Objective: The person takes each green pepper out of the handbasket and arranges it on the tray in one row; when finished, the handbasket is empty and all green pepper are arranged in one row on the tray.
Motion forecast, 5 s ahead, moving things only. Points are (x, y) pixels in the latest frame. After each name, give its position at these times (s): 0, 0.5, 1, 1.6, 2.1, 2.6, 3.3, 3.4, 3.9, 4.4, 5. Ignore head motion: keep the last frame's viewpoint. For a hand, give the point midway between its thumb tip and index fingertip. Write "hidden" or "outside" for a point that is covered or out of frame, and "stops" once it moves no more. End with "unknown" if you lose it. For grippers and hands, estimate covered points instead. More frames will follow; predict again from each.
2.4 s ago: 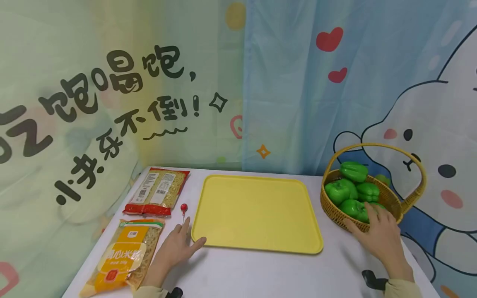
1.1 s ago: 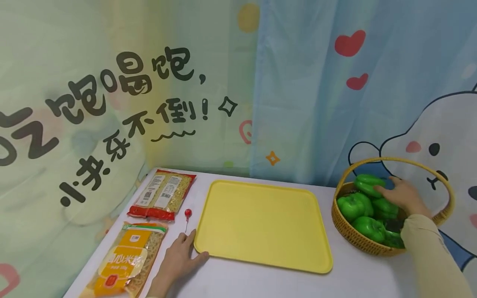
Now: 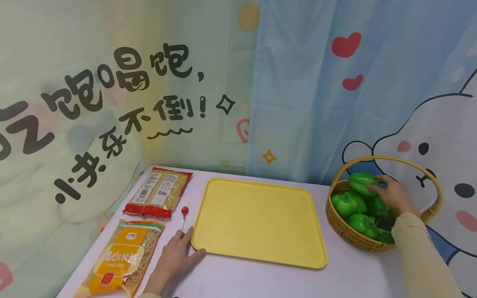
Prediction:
green bell pepper: (364, 184) (368, 189) (343, 197) (285, 204) (257, 205) (228, 201) (206, 201) stops
right hand: (372, 180) (375, 183) (346, 188) (286, 198) (257, 201) (230, 198) (209, 199) (209, 199) (214, 198) (252, 192) (337, 202)

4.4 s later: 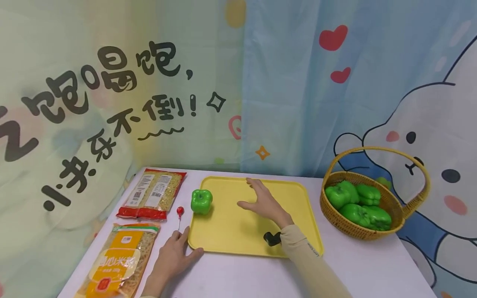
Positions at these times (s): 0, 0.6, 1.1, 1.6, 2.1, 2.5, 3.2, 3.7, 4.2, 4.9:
green bell pepper: (356, 215) (356, 215) (356, 215) (355, 214) (361, 207) (346, 199) (293, 205) (271, 203) (247, 201) (226, 202)
right hand: (247, 189) (330, 195) (368, 208) (360, 208) (365, 198) (349, 192) (296, 197) (273, 195) (248, 193) (228, 195)

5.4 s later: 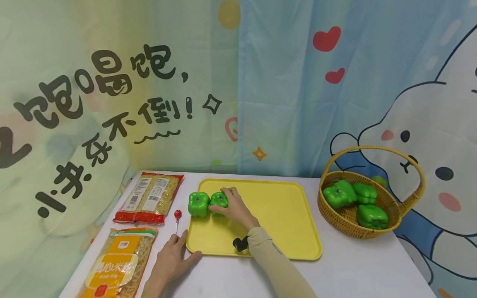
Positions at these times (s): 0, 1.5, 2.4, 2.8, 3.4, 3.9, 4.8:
green bell pepper: (335, 196) (335, 196) (335, 196) (335, 195) (338, 197) (343, 191) (300, 196)
right hand: (222, 196) (322, 187) (340, 191) (338, 191) (343, 191) (350, 186) (306, 190)

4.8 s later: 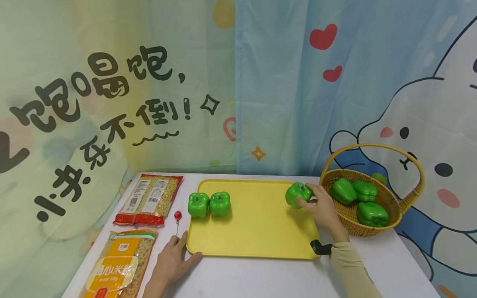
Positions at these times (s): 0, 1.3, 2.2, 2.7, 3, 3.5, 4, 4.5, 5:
green bell pepper: (299, 195) (245, 206) stops
right hand: (305, 189) (251, 200) (248, 199) (273, 196) (303, 192) (356, 197) (372, 200) (374, 206) (377, 204)

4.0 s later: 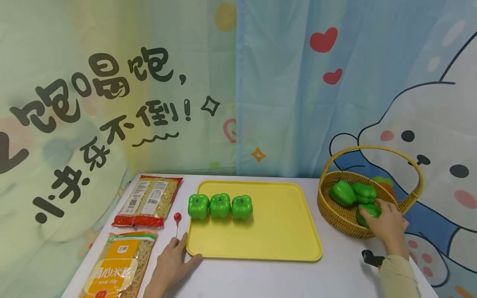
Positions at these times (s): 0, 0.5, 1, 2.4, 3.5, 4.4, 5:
green bell pepper: (370, 215) (370, 215) (371, 213) (327, 198) (280, 207) (265, 207) (263, 208)
right hand: (371, 202) (373, 208) (376, 205) (325, 189) (278, 200) (263, 201) (261, 201)

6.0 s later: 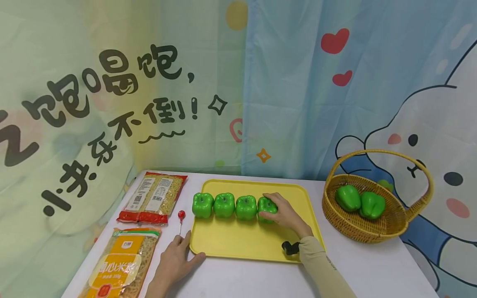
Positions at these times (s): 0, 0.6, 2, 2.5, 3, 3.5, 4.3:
green bell pepper: (348, 198) (348, 198) (348, 198) (347, 198) (348, 197) (348, 195) (358, 190)
right hand: (266, 202) (283, 196) (346, 179) (344, 183) (346, 187) (347, 186) (361, 182)

